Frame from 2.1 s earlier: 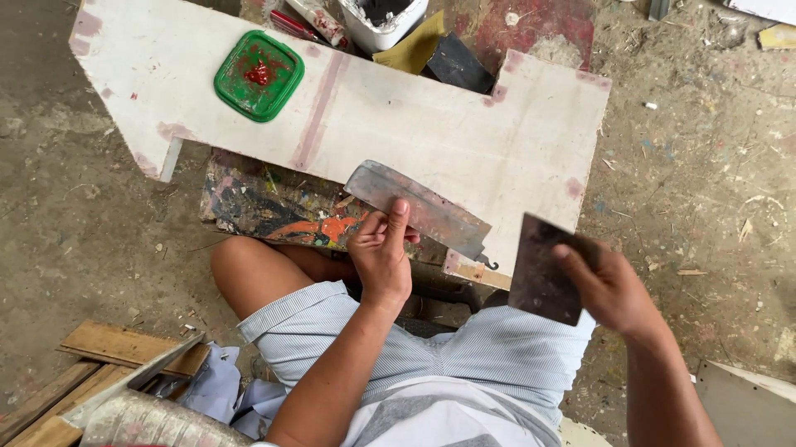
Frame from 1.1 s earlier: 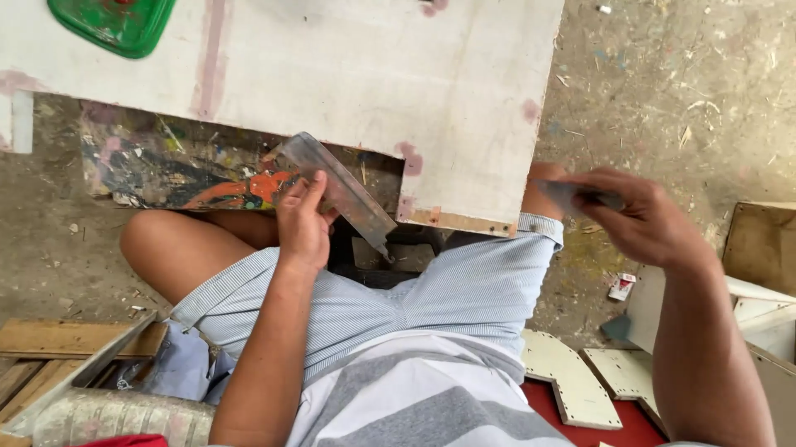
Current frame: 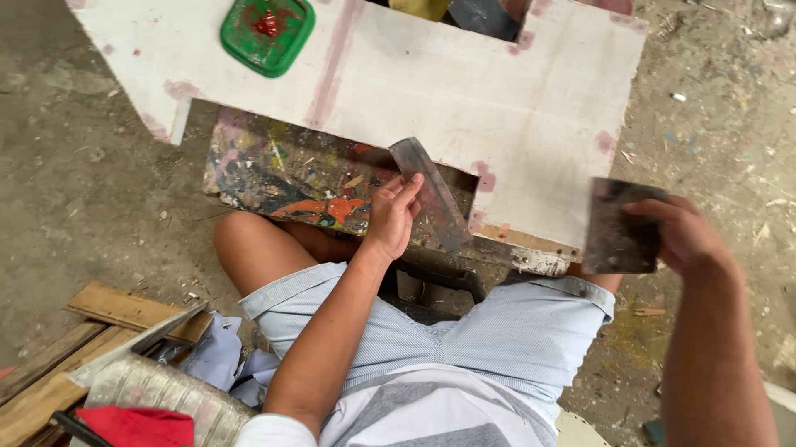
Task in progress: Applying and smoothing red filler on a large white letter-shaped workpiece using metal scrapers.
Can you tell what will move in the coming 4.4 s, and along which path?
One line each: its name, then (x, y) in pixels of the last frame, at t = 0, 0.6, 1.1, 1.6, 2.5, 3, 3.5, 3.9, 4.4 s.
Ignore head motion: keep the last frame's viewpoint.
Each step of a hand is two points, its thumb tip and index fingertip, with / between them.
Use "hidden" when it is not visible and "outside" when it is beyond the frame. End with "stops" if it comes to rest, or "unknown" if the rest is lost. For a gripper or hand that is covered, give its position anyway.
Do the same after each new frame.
long narrow metal scraper blade: (430, 194) (268, 244) (271, 242) (274, 242) (275, 241) (278, 243) (282, 244) (284, 239) (309, 226)
wide dark rectangular metal scraper: (624, 227) (650, 265) (690, 264) (558, 218) (561, 223) (561, 234) (566, 227) (567, 234) (574, 257)
left hand: (421, 178)/(412, 193) (250, 221)/(260, 224) (252, 219)/(264, 230) (256, 221)/(268, 230) (258, 222)/(268, 219) (262, 224)/(276, 217) (267, 225)/(283, 214) (266, 221)/(282, 210) (278, 220)/(286, 225)
right hand: (629, 209)/(624, 202) (664, 261)/(638, 252) (716, 272)/(695, 259) (560, 251)/(518, 239) (558, 264)/(517, 246) (548, 261)/(516, 251) (557, 259)/(521, 246) (565, 267)/(524, 255) (566, 283)/(537, 266)

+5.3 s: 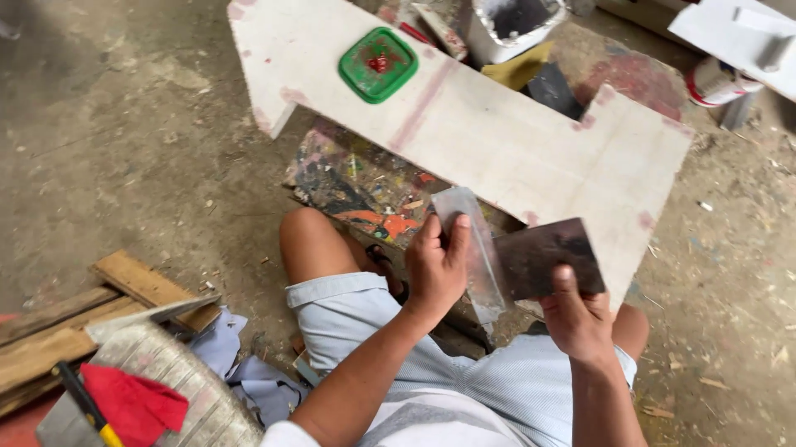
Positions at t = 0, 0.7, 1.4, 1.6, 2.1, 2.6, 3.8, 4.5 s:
long narrow metal scraper blade: (473, 252) (478, 252) (543, 334) (521, 293) (499, 276) (521, 307) (487, 232) (500, 284)
wide dark rectangular metal scraper: (549, 260) (537, 299) (607, 284) (544, 308) (527, 305) (554, 281) (544, 279) (547, 278)
left hand: (462, 222)/(460, 236) (456, 210)/(463, 226) (542, 288)/(539, 310) (500, 240)/(518, 259) (482, 213)/(489, 252) (509, 253)/(508, 290) (503, 255)/(484, 223) (512, 270)/(523, 270)
right hand: (561, 272)/(554, 246) (562, 276)/(548, 305) (632, 218)/(577, 238) (539, 281)/(497, 271) (519, 272)/(493, 274) (570, 219)/(526, 240) (546, 262)/(562, 255) (549, 264)/(567, 256)

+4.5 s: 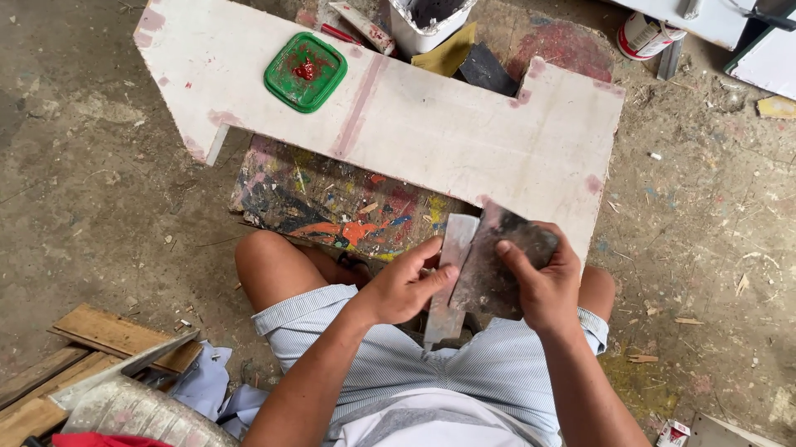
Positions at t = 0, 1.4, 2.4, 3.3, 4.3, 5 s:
long narrow metal scraper blade: (451, 281) (440, 259) (413, 294) (442, 257) (445, 267) (450, 251)
wide dark rectangular metal scraper: (502, 262) (495, 319) (459, 279) (457, 295) (532, 267) (515, 292)
left hand: (460, 265)/(472, 263) (435, 223)/(438, 251) (453, 254)/(450, 271) (450, 240)/(453, 266) (445, 231)/(437, 266) (448, 218)/(440, 252)
right hand: (502, 248)/(518, 237) (486, 322)/(477, 319) (445, 259)/(459, 252) (448, 275)/(456, 269) (521, 255)/(529, 243) (507, 298)/(501, 276)

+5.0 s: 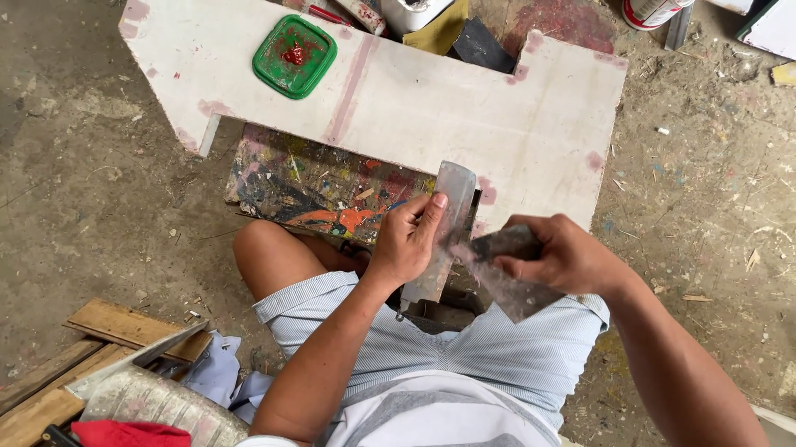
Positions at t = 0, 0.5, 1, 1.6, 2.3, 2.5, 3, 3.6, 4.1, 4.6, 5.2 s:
long narrow metal scraper blade: (443, 233) (429, 217) (436, 224) (434, 235) (436, 208) (430, 208) (419, 210) (493, 269) (481, 235) (463, 266) (429, 221)
wide dark rectangular metal scraper: (510, 273) (505, 264) (539, 240) (556, 195) (505, 230) (495, 241) (494, 273) (573, 211) (515, 284) (523, 212) (502, 227)
left hand: (439, 199)/(434, 234) (417, 183)/(419, 222) (427, 200)/(430, 231) (419, 213)/(427, 234) (421, 186)/(422, 210) (412, 185)/(416, 212) (393, 188)/(401, 212) (478, 235)/(475, 254) (459, 203)/(467, 222) (453, 221)/(465, 246) (408, 198)/(414, 215)
right hand: (501, 279)/(496, 257) (522, 262)/(511, 259) (550, 221)/(540, 215) (595, 191)/(567, 174) (488, 232)/(474, 244) (489, 250)/(472, 248) (499, 269)/(473, 275) (572, 179)/(533, 175) (511, 245)/(469, 242) (545, 205)/(538, 197) (504, 227)/(476, 243)

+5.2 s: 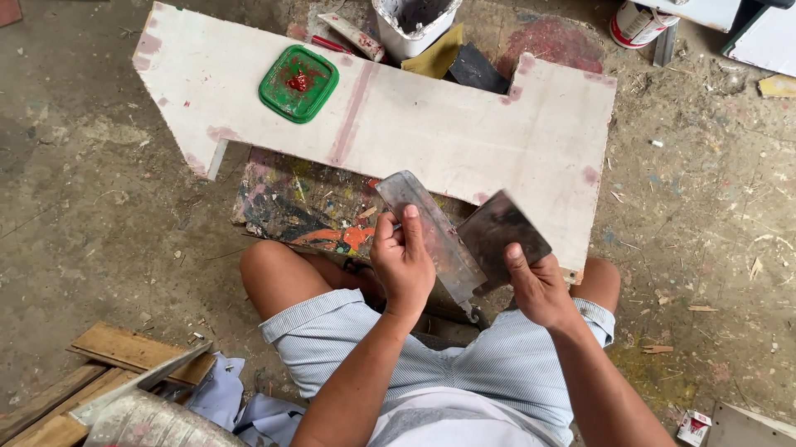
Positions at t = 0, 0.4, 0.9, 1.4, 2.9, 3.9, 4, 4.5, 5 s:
long narrow metal scraper blade: (432, 237) (422, 232) (417, 230) (516, 302) (406, 224) (410, 244) (413, 246) (416, 247) (390, 222)
wide dark rectangular metal scraper: (502, 241) (511, 258) (525, 237) (569, 221) (495, 279) (477, 302) (500, 277) (461, 307) (474, 338)
left hand: (411, 215)/(416, 232) (396, 207)/(403, 228) (388, 205)/(397, 229) (509, 260)/(505, 278) (385, 206)/(392, 225) (397, 219)/(400, 238) (404, 222)/(403, 239) (410, 228)/(403, 246) (371, 208)/(382, 223)
right hand: (505, 241)/(478, 257) (535, 256)/(518, 282) (570, 221)/(527, 237) (550, 194)/(529, 208) (497, 265)/(499, 263) (482, 287)/(466, 282) (506, 260)/(502, 267) (456, 308)/(462, 297) (434, 291)/(450, 304)

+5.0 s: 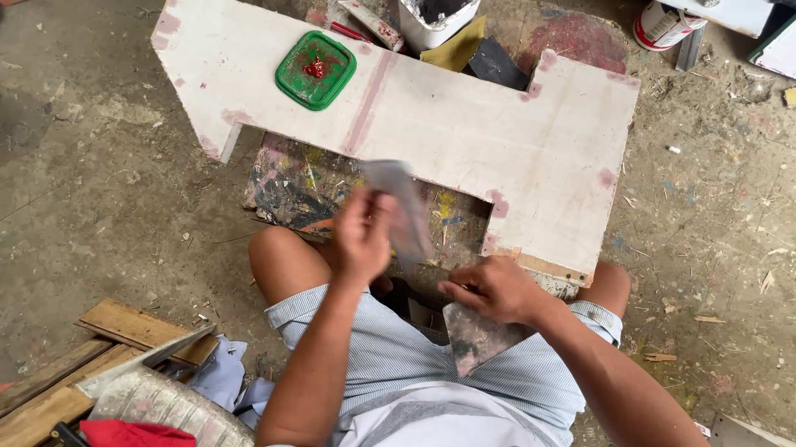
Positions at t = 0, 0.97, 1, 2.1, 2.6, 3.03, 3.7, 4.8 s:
long narrow metal scraper blade: (400, 214) (425, 336) (425, 339) (425, 308) (233, 285) (246, 294) hidden hidden
wide dark rectangular metal scraper: (479, 335) (496, 264) (497, 263) (499, 269) (678, 284) (639, 301) (644, 293) (640, 302)
left hand: (382, 199)/(393, 214) (452, 301)/(442, 299) (453, 304)/(441, 302) (426, 263)/(430, 263) (242, 243)/(235, 229) (216, 276)/(240, 280) (252, 282)/(275, 281) (254, 300)/(272, 291)
right hand: (441, 285)/(456, 300) (503, 215)/(518, 240) (508, 212)/(522, 239) (508, 216)/(520, 242) (710, 241)/(687, 281) (602, 308)/(609, 312) (594, 307)/(589, 314) (654, 280)/(628, 287)

